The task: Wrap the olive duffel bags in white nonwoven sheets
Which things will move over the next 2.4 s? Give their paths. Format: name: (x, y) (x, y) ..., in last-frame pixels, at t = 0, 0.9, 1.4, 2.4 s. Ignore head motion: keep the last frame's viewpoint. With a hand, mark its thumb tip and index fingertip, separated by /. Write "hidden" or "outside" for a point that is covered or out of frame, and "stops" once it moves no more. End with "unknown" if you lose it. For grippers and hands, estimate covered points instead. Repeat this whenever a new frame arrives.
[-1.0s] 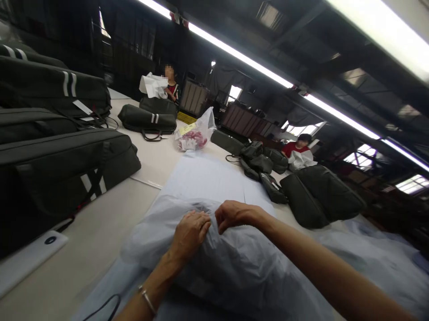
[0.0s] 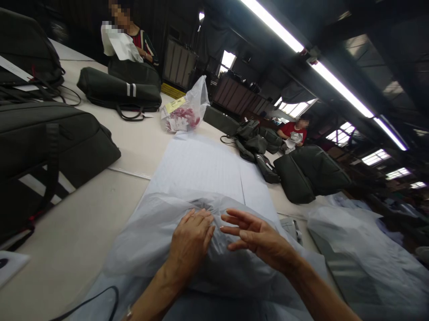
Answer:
left hand: (211, 225)/(216, 218) (212, 228)/(218, 216) (224, 245)/(226, 231) (221, 246)/(225, 233)
right hand: (241, 235)/(228, 213) (233, 236)/(223, 215) (230, 237)/(221, 216) (213, 207)/(209, 184)

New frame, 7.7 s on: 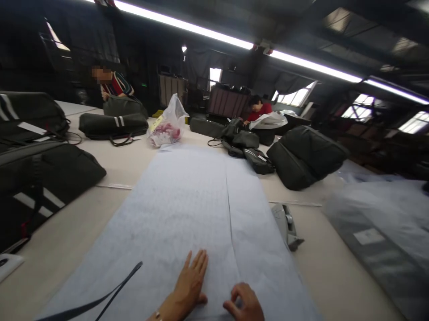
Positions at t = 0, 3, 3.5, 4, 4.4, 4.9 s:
white nonwoven sheet: (184, 241) (194, 187) (193, 191) (194, 188) (197, 189) (199, 185)
left hand: (211, 300)/(210, 257) (206, 180)/(207, 176) unknown
right hand: (218, 306)/(220, 295) (221, 202)/(221, 204) (209, 182)/(210, 177) (211, 199)/(211, 194) (214, 193)/(216, 185) (217, 192)/(216, 184)

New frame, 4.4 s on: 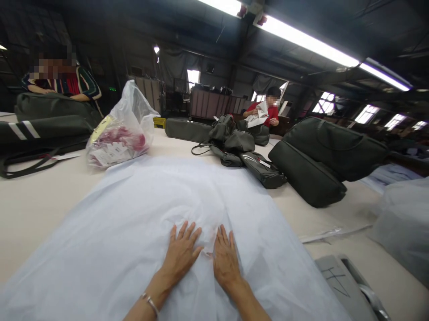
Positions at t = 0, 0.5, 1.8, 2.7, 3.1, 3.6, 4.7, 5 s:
left hand: (198, 244)/(201, 230) (205, 228)/(204, 213) (204, 221)/(200, 207) (205, 244)/(207, 224) (206, 242)/(209, 223) (216, 235)/(213, 216) stops
right hand: (212, 249)/(212, 230) (216, 245)/(213, 227) (223, 248)/(217, 229) (204, 279)/(214, 257) (205, 278)/(214, 257) (215, 286)/(215, 256) outside outside

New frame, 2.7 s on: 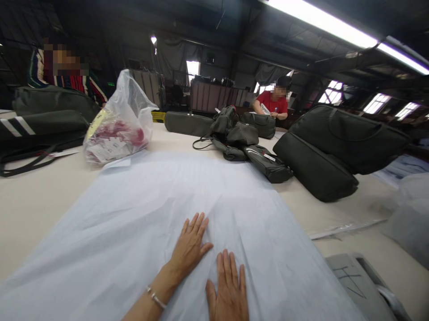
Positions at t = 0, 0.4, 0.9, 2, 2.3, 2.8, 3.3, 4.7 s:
left hand: (209, 241)/(210, 221) (210, 240)/(212, 220) (219, 232)/(216, 213) (219, 230)/(213, 211) (219, 230)/(213, 211) (219, 230)/(213, 211) (220, 230)/(213, 211) (223, 232)/(214, 211)
right hand: (208, 277)/(218, 255) (209, 277)/(218, 255) (220, 284)/(219, 254) outside outside outside (328, 270)/(324, 276) (221, 197)/(223, 187)

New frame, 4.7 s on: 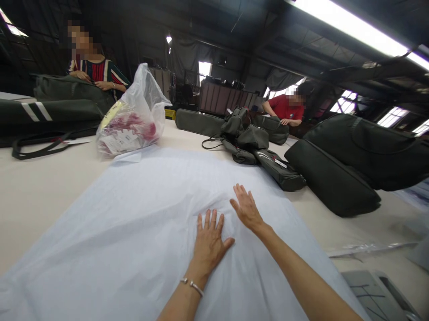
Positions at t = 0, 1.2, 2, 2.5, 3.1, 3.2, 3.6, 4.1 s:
white nonwoven sheet: (184, 241) (184, 241) (184, 241) (184, 241) outside outside outside outside
left hand: (233, 238)/(224, 214) (212, 217)/(212, 202) (211, 248)/(211, 225) unknown
right hand: (232, 199)/(234, 190) (230, 214)/(231, 202) (234, 227)/(234, 209) unknown

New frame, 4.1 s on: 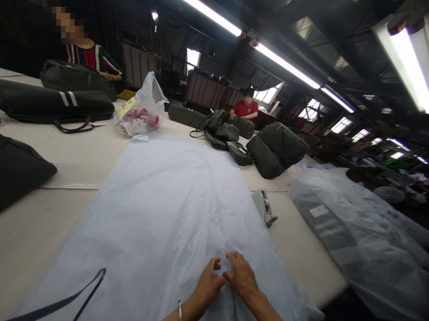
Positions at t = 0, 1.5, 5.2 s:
white nonwoven sheet: (178, 230) (177, 219) (179, 210)
left hand: (223, 285)/(221, 259) (191, 274)/(198, 250) (201, 268)/(204, 254)
right hand: (229, 270)/(226, 256) (210, 239)/(207, 228) (215, 239)/(210, 230)

